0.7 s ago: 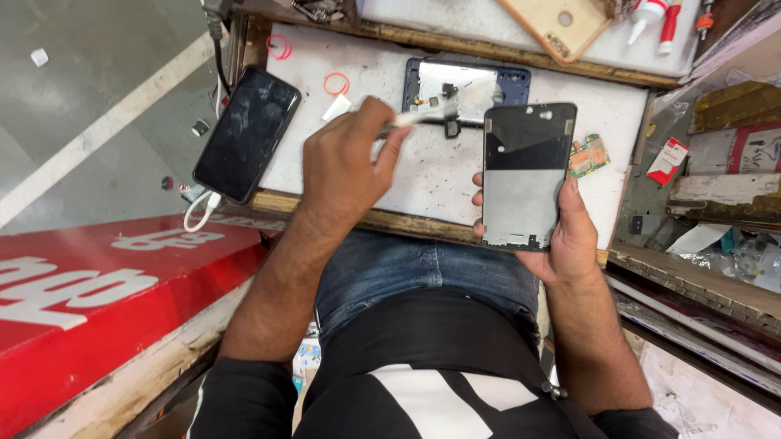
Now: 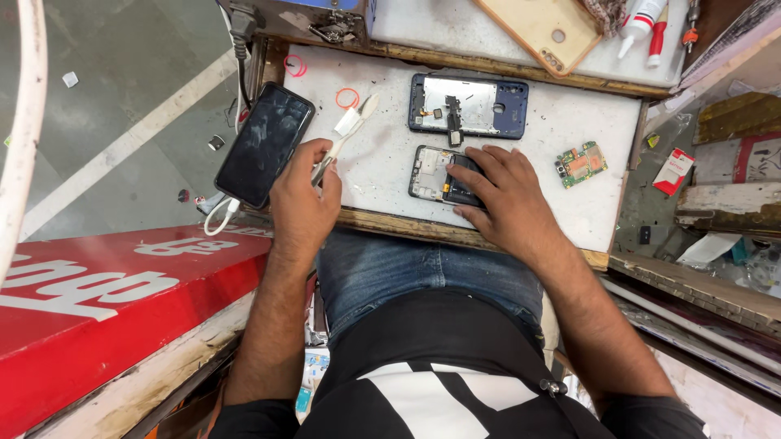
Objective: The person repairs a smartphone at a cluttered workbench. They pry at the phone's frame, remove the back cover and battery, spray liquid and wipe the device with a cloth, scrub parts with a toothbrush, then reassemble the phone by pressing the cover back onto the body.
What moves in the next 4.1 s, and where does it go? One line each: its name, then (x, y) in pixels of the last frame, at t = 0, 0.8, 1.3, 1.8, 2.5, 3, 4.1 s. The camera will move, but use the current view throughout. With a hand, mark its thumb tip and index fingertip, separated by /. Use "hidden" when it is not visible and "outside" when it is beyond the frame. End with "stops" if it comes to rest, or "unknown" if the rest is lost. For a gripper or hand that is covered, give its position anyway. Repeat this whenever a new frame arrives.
white toothbrush: (344, 138) (444, 133) (552, 164) outside (682, 45) stops
small black speaker module: (454, 121) (454, 121) (454, 121) (454, 121) (454, 121) (452, 126) (379, 149)
left hand: (332, 166)/(326, 142) (411, 175)/(424, 152) (476, 202)/(485, 181) (408, 133)/(408, 110) (404, 201)/(406, 176) (434, 155)/(436, 116) (407, 187)/(404, 166)
right hand: (456, 213)/(451, 166) (458, 293)/(434, 285) (555, 180)/(546, 173) (684, 112)/(687, 107) (563, 178)/(576, 151) (501, 207)/(516, 174) (489, 227)/(505, 175)

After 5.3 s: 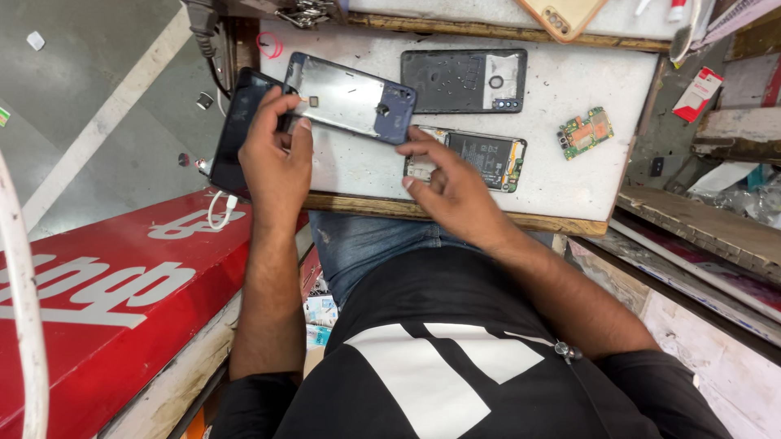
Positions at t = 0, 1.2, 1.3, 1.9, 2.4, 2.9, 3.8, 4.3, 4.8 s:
black phone back cover: (464, 80) (482, 105) (485, 112) (512, 126) (530, 122) (529, 116) (516, 124) stops
left hand: (305, 123)/(297, 99) (440, 136)/(453, 74) (448, 136)/(457, 79) (481, 177)/(478, 159) (450, 145)/(452, 136) (449, 147)/(453, 143) (434, 156)/(451, 158) stops
right hand: (405, 187)/(400, 154) (531, 137)/(535, 116) (538, 135)/(538, 116) (554, 133)/(564, 136) (519, 137)/(524, 120) (509, 140)/(502, 136) (490, 151)/(489, 175) (492, 151)/(491, 174) (492, 147)/(488, 165)

